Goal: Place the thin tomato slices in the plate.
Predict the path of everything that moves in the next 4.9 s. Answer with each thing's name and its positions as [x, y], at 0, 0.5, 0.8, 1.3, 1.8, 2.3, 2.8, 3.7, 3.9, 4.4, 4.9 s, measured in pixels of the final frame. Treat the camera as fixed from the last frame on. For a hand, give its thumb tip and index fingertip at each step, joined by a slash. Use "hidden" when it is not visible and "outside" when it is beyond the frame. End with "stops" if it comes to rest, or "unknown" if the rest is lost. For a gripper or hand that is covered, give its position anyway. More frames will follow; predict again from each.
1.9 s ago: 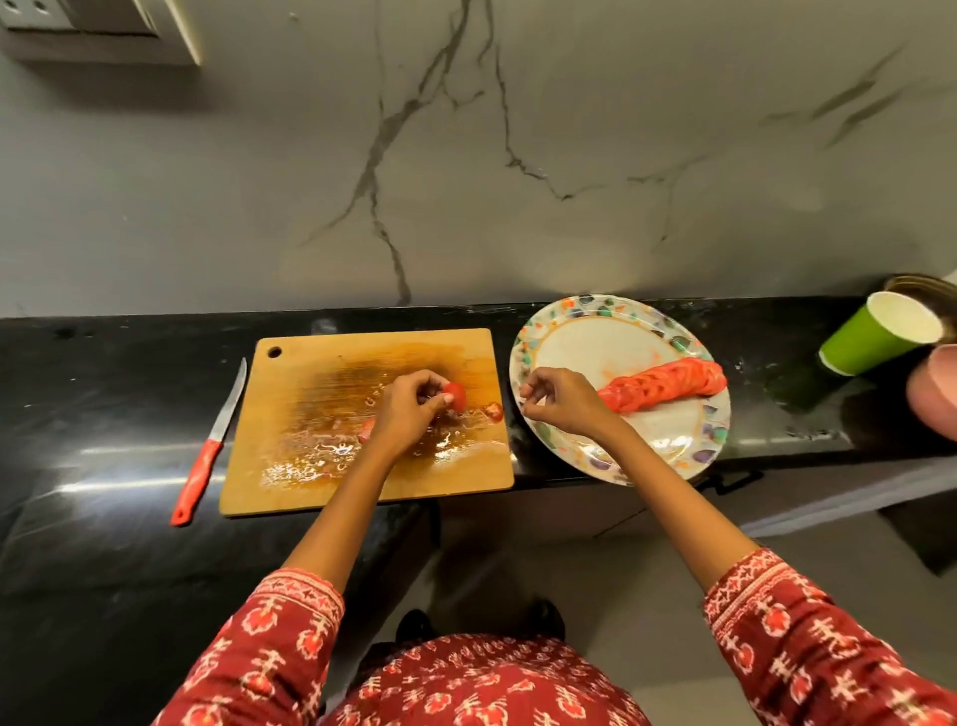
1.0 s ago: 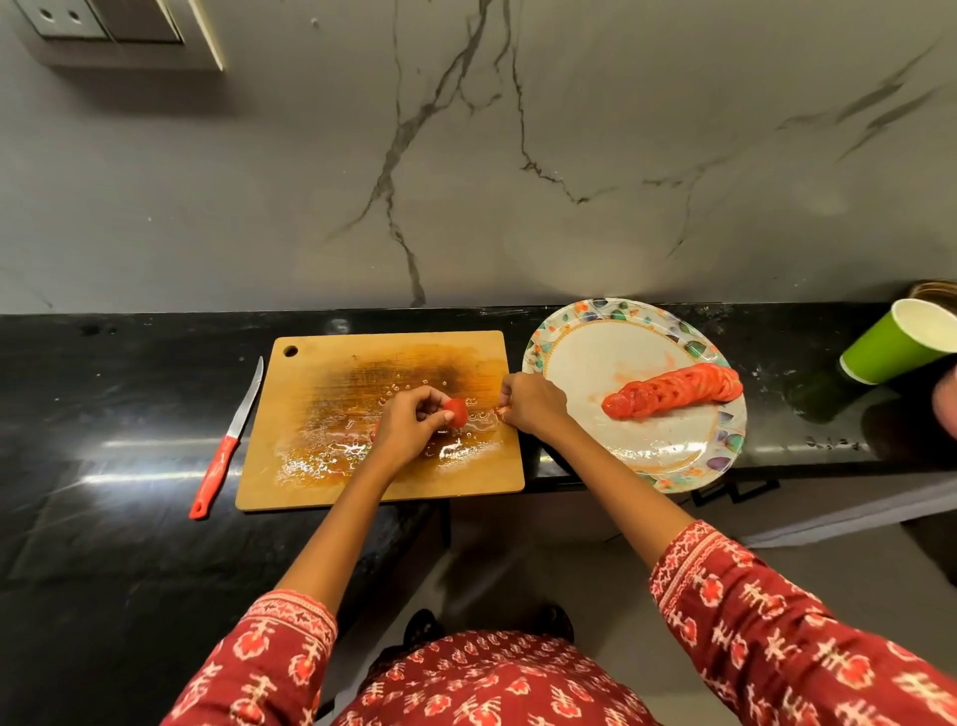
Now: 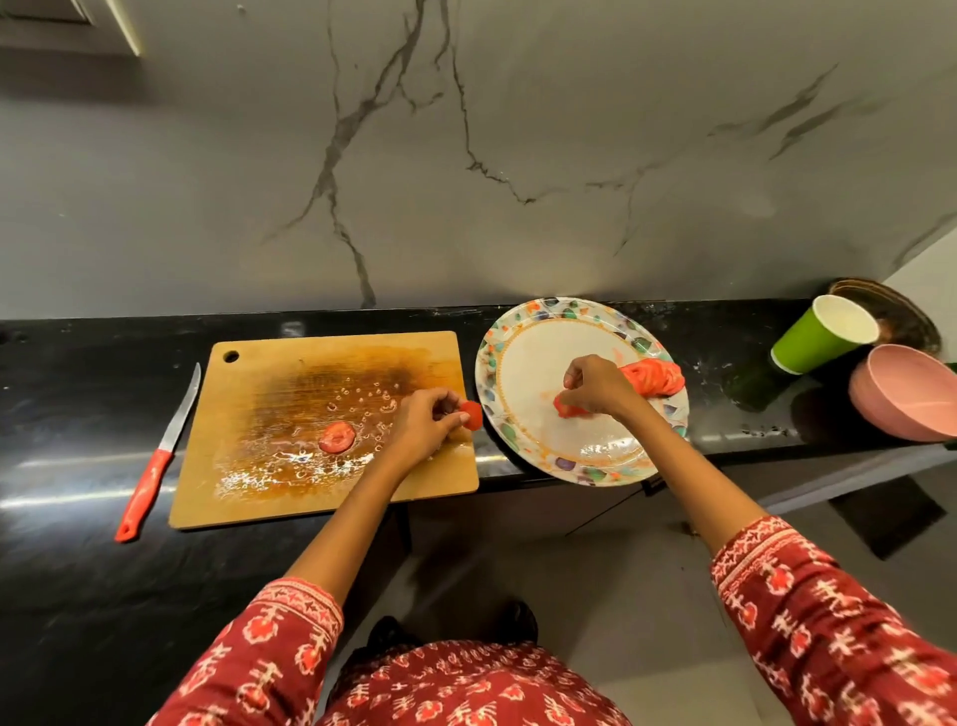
thin red tomato slice: [470, 415] [546, 389] [594, 383] [597, 387] [559, 409] [560, 408] [567, 400] stops
left hand: [466, 417]/[467, 409] [536, 397]/[534, 382] [554, 417]/[547, 383] [560, 416]/[556, 378] [542, 422]/[532, 388] [558, 428]/[546, 391] [549, 409]/[549, 378] [562, 414]/[557, 382] [564, 414]/[560, 382] [551, 415]/[548, 383] [578, 419]/[557, 380]
right hand: [559, 399]/[566, 388] [548, 389]/[544, 380] [590, 380]/[586, 374] [594, 378]/[591, 372] [553, 396]/[550, 392] [571, 420]/[554, 381] [580, 401]/[565, 361] [570, 414]/[554, 360] [568, 409]/[557, 361] [574, 415]/[561, 361] [582, 410]/[572, 354]

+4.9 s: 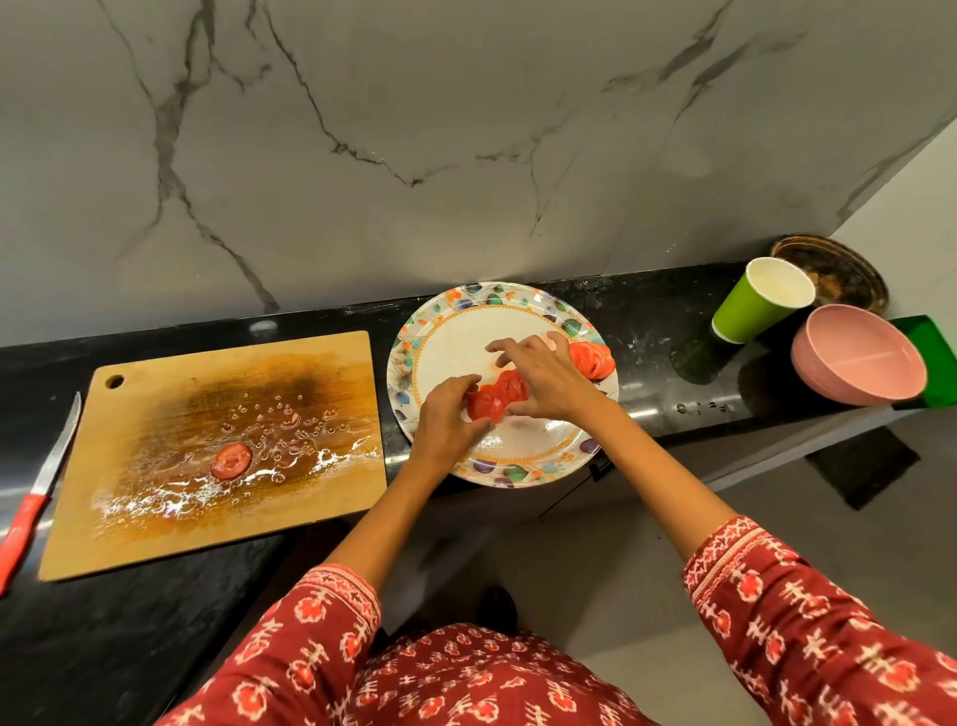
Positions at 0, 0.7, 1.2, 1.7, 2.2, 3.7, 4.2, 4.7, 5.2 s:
round tomato slice: [230, 461] [230, 461] [230, 461] [230, 461] [230, 461] [476, 401] stops
left hand: [498, 416]/[475, 376] [487, 416]/[467, 376] [492, 416]/[472, 376] [396, 404]/[390, 380] [176, 459]/[164, 431] [440, 412]/[443, 390] [491, 417]/[470, 369] [493, 410]/[471, 375] [491, 415]/[474, 382]
right hand: [501, 406]/[488, 346] [490, 408]/[470, 358] [494, 408]/[479, 356] [440, 390]/[432, 361] [258, 460]/[262, 432] [476, 389]/[475, 381] [543, 351]/[536, 345] [503, 411]/[490, 360] [498, 402]/[479, 357]

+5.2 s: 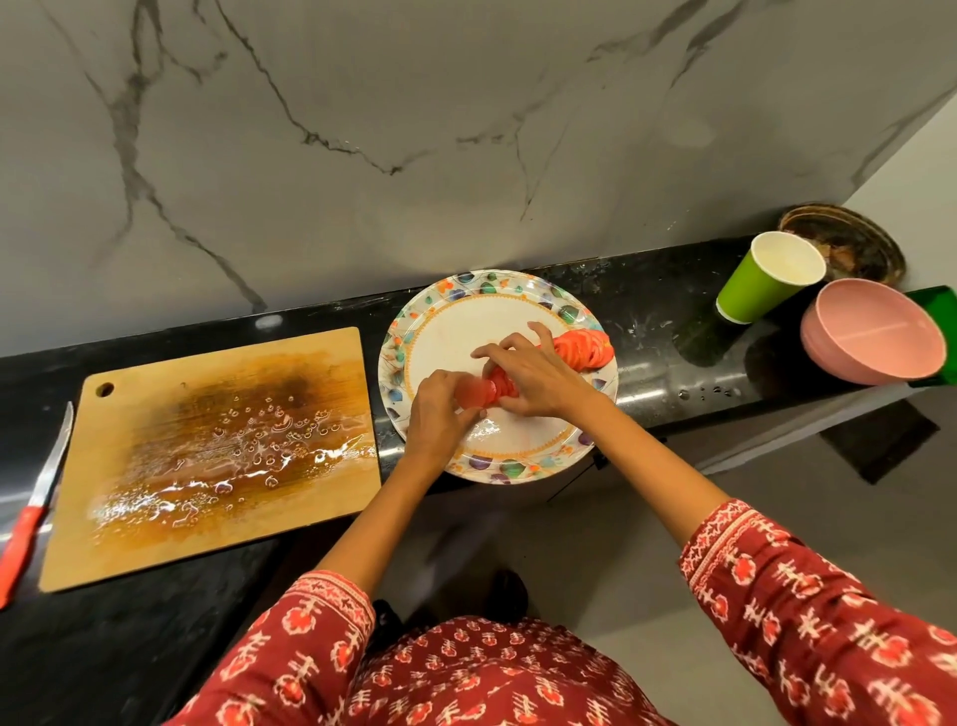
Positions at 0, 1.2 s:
right hand: [493, 396]/[472, 350] [595, 349]/[591, 325]

